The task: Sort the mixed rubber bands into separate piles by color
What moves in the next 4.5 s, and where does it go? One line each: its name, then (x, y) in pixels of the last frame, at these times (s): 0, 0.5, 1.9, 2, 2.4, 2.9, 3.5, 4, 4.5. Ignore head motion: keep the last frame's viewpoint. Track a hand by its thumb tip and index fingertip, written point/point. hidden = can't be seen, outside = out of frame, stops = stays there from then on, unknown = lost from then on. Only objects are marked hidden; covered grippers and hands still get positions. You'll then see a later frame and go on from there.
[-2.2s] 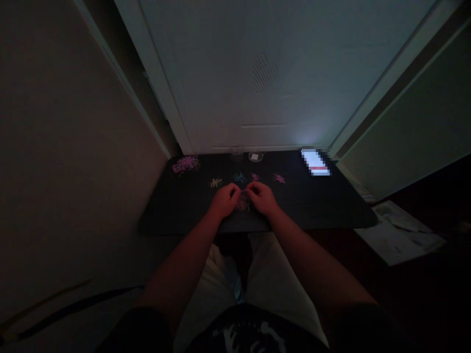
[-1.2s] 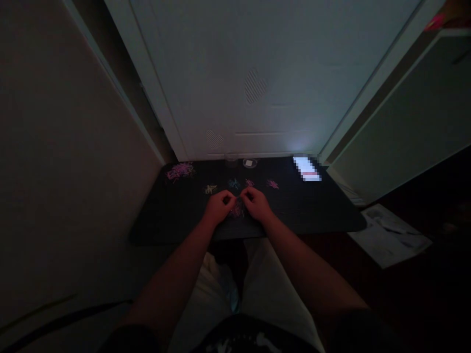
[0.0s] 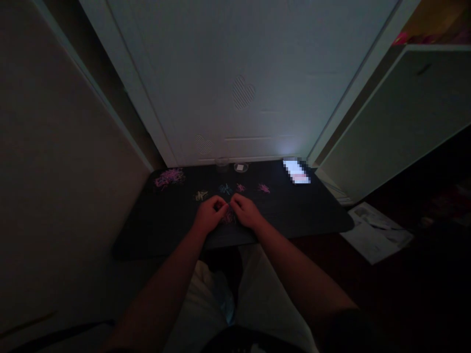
right hand: (232, 203)/(233, 208) (231, 203)/(234, 209) (231, 205)/(229, 199) (230, 206)/(227, 203) (233, 202)/(232, 204) stops

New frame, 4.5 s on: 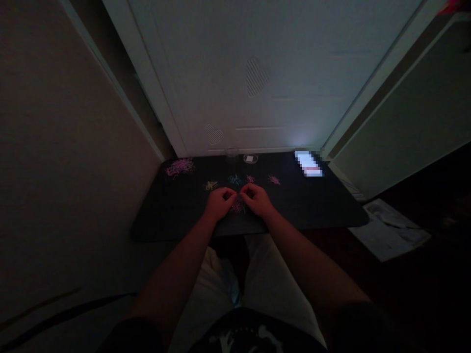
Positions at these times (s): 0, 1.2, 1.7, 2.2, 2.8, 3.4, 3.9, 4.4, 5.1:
yellow rubber band: (238, 192) (238, 192) (238, 192) (239, 191) (232, 187) (239, 190) (232, 188) (210, 182) (208, 185)
left hand: (235, 196)/(235, 196) (234, 195)/(234, 194) (234, 195)/(234, 194) (234, 193)/(235, 194) (229, 188)/(230, 190) (235, 193)/(235, 194) (230, 189)/(230, 190) (208, 183)/(208, 183) (206, 187)/(206, 185)
right hand: (241, 194)/(241, 195) (241, 197)/(240, 197) (242, 195)/(241, 195) (241, 194)/(242, 196) (251, 184)/(253, 187) (242, 190)/(243, 193) (251, 184)/(252, 187) (244, 194)/(239, 193) (252, 196)/(244, 195)

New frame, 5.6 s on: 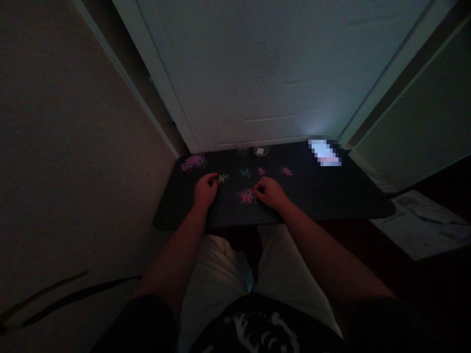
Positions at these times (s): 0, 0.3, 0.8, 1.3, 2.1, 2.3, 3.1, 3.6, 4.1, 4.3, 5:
left hand: (216, 181)/(217, 175) (214, 179)/(214, 175) (252, 190)/(253, 184) (251, 189)/(252, 187) (251, 187)/(250, 188) (251, 187)/(251, 187) (250, 186)/(249, 187) (249, 186)/(249, 186) (251, 188)/(251, 187) stops

